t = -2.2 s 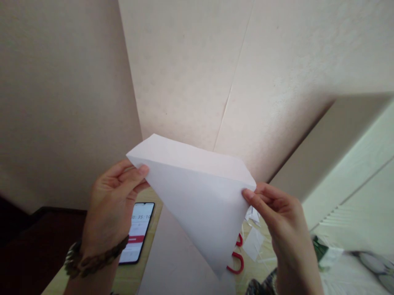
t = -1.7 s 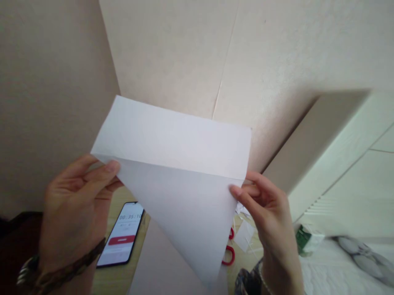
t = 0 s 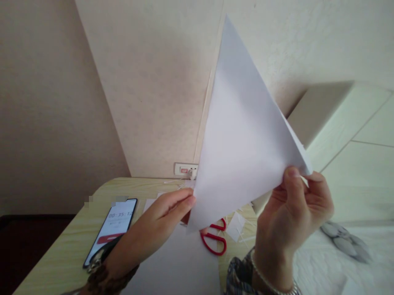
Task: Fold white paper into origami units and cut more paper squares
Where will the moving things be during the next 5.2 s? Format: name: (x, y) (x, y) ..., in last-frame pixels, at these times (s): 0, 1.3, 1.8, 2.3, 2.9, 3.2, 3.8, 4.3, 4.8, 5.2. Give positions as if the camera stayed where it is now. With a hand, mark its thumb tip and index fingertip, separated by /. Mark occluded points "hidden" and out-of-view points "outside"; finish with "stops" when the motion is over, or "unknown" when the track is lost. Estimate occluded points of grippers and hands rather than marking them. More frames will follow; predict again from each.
folded white paper sheet: (240, 135) (270, 135) (198, 170) (164, 170) (157, 160) (143, 149) (141, 143) (149, 148) (145, 145) (158, 153)
red-handled scissors: (211, 235) (211, 235) (211, 235) (211, 235) (211, 235) (211, 235) (211, 235) (206, 230) (218, 228) (239, 205)
left hand: (207, 205)/(197, 217) (218, 229)/(210, 243) (173, 194)/(172, 178) (139, 160)/(134, 150) (129, 158)/(122, 148) (127, 159)/(116, 150) (142, 165)/(128, 145) (141, 166)/(134, 153) (135, 168)/(127, 151) (148, 171)/(142, 157)
right hand: (287, 168)/(298, 176) (317, 173)/(330, 185) (238, 171)/(243, 179) (208, 174)/(211, 182) (208, 179)/(213, 189) (207, 181)/(216, 194) (218, 176)/(207, 191) (219, 245)/(210, 229) (216, 235)/(218, 231) (216, 211)/(219, 199)

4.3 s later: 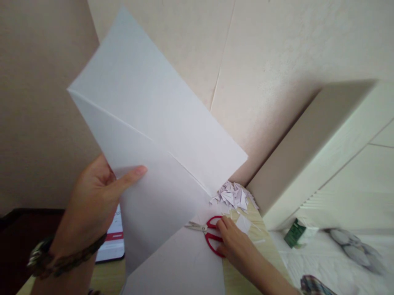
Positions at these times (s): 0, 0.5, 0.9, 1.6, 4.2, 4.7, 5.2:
folded white paper sheet: (157, 147) (153, 144) (166, 153) (163, 151) (163, 167) (166, 171) (168, 172)
red-handled scissors: (211, 232) (224, 231) (250, 210) (258, 209) (254, 237) stops
left hand: (149, 166)/(142, 151) (143, 167)/(136, 150) (157, 171)/(150, 156) (155, 172)/(147, 159) (150, 175)/(137, 139) (154, 179)/(146, 148) (156, 177)/(148, 151)
right hand: (224, 247)/(214, 230) (221, 238)/(224, 233) (226, 215)/(227, 202) (219, 198)/(232, 201) (240, 242)/(258, 257) (244, 246)/(249, 258) (241, 243)/(258, 259)

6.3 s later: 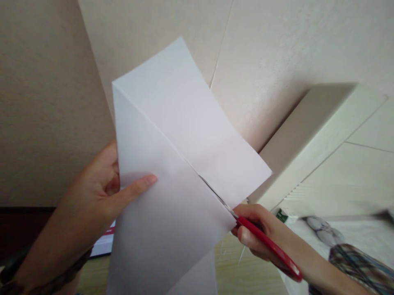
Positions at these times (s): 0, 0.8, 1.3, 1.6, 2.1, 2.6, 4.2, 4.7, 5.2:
folded white paper sheet: (172, 172) (181, 185) (181, 186) (181, 185) (189, 193) (190, 193) (197, 213) (197, 213) (202, 224)
left hand: (158, 174)/(154, 149) (174, 190)/(167, 161) (175, 185)/(166, 158) (172, 191)/(164, 162) (178, 194)/(175, 161) (175, 193)/(172, 162) (195, 204)/(190, 175) (194, 207)/(190, 174) (198, 211)/(199, 182)
right hand: (239, 234)/(247, 243) (220, 233)/(245, 243) (222, 229)/(243, 246) (227, 230)/(248, 249) (236, 231)/(245, 246) (233, 226)/(245, 243) unknown

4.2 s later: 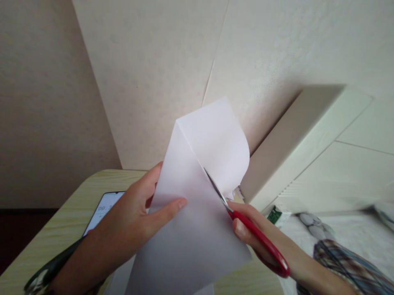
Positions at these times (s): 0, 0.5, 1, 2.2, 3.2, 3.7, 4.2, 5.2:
folded white paper sheet: (194, 209) (194, 209) (198, 220) (193, 239) (189, 242) (192, 247) (193, 248) (191, 253)
red-handled scissors: hidden (240, 220) (239, 217) (236, 233) (230, 233) stops
left hand: (191, 200)/(187, 173) (190, 203)/(187, 172) (195, 207)/(195, 179) (204, 197)/(197, 193) (198, 196)/(196, 196) (197, 191)/(198, 198) (205, 192)/(204, 196) (194, 187)/(184, 211)

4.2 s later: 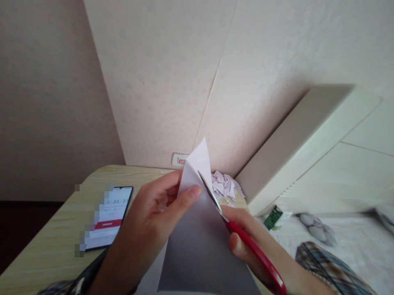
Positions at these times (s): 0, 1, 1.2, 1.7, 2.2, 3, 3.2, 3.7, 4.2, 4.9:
folded white paper sheet: (200, 242) (198, 247) (199, 247) (198, 248) (198, 250) (195, 251) (194, 251) (193, 248) (189, 216) (162, 185)
red-handled scissors: (236, 230) (235, 231) (235, 232) (235, 232) (235, 232) (233, 233) (233, 233) (240, 217) (238, 189) (238, 182)
left hand: (212, 188)/(210, 192) (200, 183)/(191, 206) (199, 181)/(193, 203) (200, 184)/(187, 206) (204, 186)/(192, 215) (201, 189)/(189, 219) (200, 191)/(187, 222) (196, 181)/(187, 205) unknown

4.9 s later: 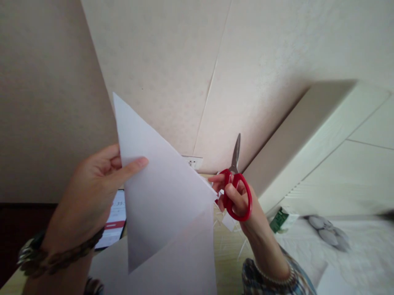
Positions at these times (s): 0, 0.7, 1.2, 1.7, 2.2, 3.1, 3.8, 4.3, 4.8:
folded white paper sheet: (159, 187) (180, 163) (215, 150) (218, 141) (171, 133) (141, 126) (170, 159) (177, 161) (188, 215)
red-handled scissors: (235, 184) (250, 179) (268, 173) (255, 182) (232, 186) (208, 217) (210, 191) (221, 188) (226, 200)
left hand: (154, 160)/(150, 155) (164, 180)/(163, 169) (158, 174)/(154, 193) (131, 158)/(130, 169) (189, 176)/(174, 191) (171, 161)/(164, 163) (181, 180)/(174, 177) (178, 168)/(177, 183) (191, 187)/(191, 193)
right hand: (220, 182)/(209, 183) (226, 171)/(225, 181) (239, 168)/(243, 176) (230, 175)/(235, 182) (208, 175)/(212, 181) (203, 217)/(188, 230) (207, 191)/(201, 181) (209, 186)/(209, 189) (200, 202)/(209, 203)

